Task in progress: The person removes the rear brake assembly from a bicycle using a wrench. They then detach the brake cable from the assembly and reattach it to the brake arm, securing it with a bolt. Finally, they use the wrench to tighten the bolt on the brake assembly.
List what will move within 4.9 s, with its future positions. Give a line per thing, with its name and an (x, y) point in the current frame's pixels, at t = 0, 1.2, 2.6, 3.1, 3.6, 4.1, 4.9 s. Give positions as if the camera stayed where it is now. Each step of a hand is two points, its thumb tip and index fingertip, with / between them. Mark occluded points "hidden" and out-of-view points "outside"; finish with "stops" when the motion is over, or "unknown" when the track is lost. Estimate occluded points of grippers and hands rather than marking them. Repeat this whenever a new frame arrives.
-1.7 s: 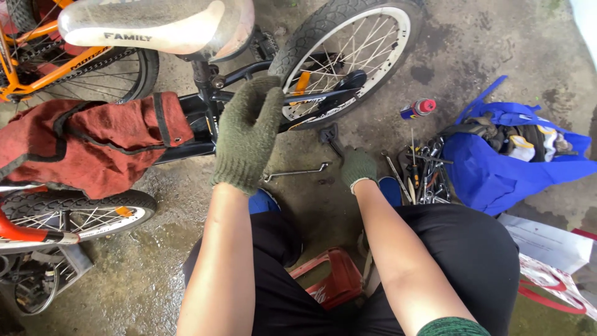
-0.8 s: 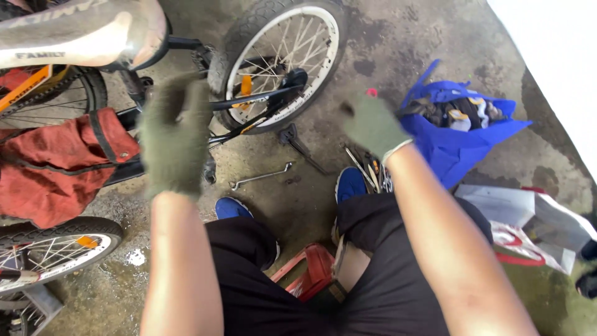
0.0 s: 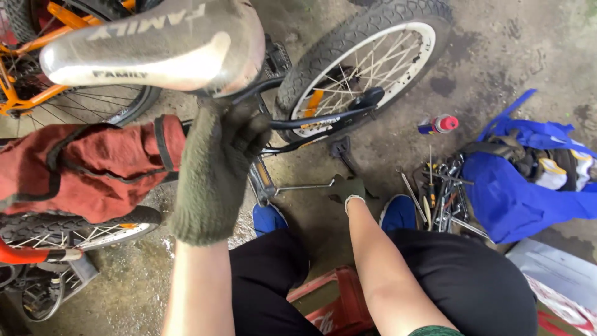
silver offset ring wrench: (305, 187) (321, 169) (412, 174) (405, 155) (390, 154) (428, 114) (439, 84)
small black bicycle with white saddle: (201, 117) (187, 109) (271, 236) (266, 213) (262, 206) (295, 228) (301, 230)
left hand: (209, 109)/(232, 92) (181, 73)/(196, 85) outside unknown
right hand: (332, 179)/(336, 181) (340, 165)/(337, 154) (451, 70)/(467, 54) (416, 84)/(430, 64) (429, 71)/(432, 66) (471, 56)/(447, 48) (432, 77)/(453, 45)

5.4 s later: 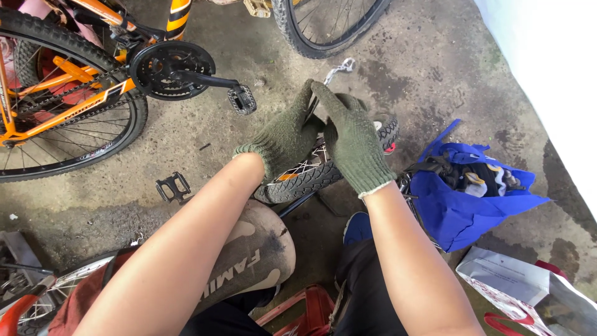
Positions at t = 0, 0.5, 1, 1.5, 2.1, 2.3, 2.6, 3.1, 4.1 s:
silver offset ring wrench: (322, 89) (309, 116) (333, 53) (298, 94) (304, 106) (309, 113) (310, 115) (305, 118) (322, 134)
small black bicycle with white saddle: (254, 229) (254, 229) (254, 229) (246, 212) (251, 218) stops
left hand: (318, 127)/(311, 92) (308, 91)/(316, 71) (352, 58)/(350, 62) (307, 99)/(314, 95) (318, 108)/(318, 101) (323, 107)/(324, 105) (329, 111)/(319, 118) (329, 115)/(311, 123) (327, 146)/(329, 136)
right hand: (325, 120)/(319, 84) (325, 115)/(324, 105) (328, 110)/(329, 110) (341, 128)/(364, 119) (344, 128)/(351, 128) stops

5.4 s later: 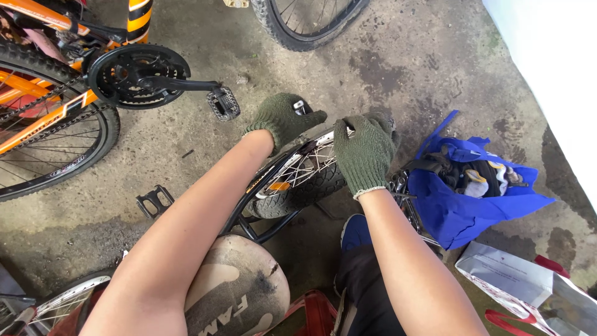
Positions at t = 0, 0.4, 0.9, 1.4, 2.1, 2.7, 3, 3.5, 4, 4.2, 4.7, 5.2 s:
silver offset ring wrench: (300, 112) (300, 112) (296, 111) (307, 119) (290, 112) (301, 119) (301, 118) (304, 137) (278, 120) (282, 124) (289, 120) (315, 145)
small black bicycle with white saddle: (241, 233) (241, 233) (239, 234) (238, 236) (238, 234) (232, 234) (234, 236) (232, 251) (235, 255) (236, 259) stops
left hand: (323, 119)/(307, 119) (323, 104)/(314, 125) (321, 104)/(314, 121) (334, 120)/(314, 136) (313, 103)/(303, 125) (324, 123)/(308, 140) (323, 116)/(309, 134) (321, 137)/(305, 146) (303, 108)/(301, 131) (306, 110)/(305, 134) (312, 106)/(298, 137) (333, 134)/(327, 147)
right hand: (340, 125)/(344, 126) (339, 124)/(344, 124) (340, 124)/(344, 125) (341, 123)/(344, 125) (340, 121)/(343, 121) (337, 126)/(341, 125) (337, 123)/(340, 123) (339, 131)/(341, 130) (337, 129)/(339, 133) (339, 139)/(340, 140) stops

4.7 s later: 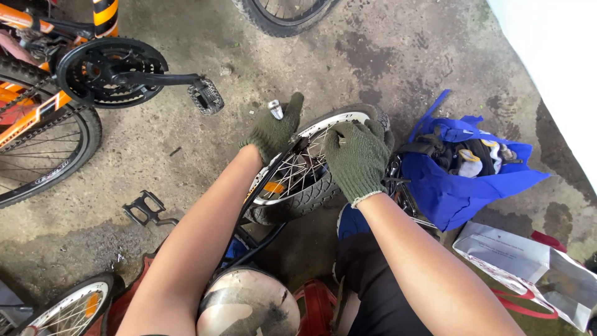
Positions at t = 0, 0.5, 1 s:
silver offset ring wrench: (278, 115) (307, 140) (271, 116)
left hand: (301, 99)/(289, 133) (324, 128)/(319, 141) (298, 98)/(295, 119)

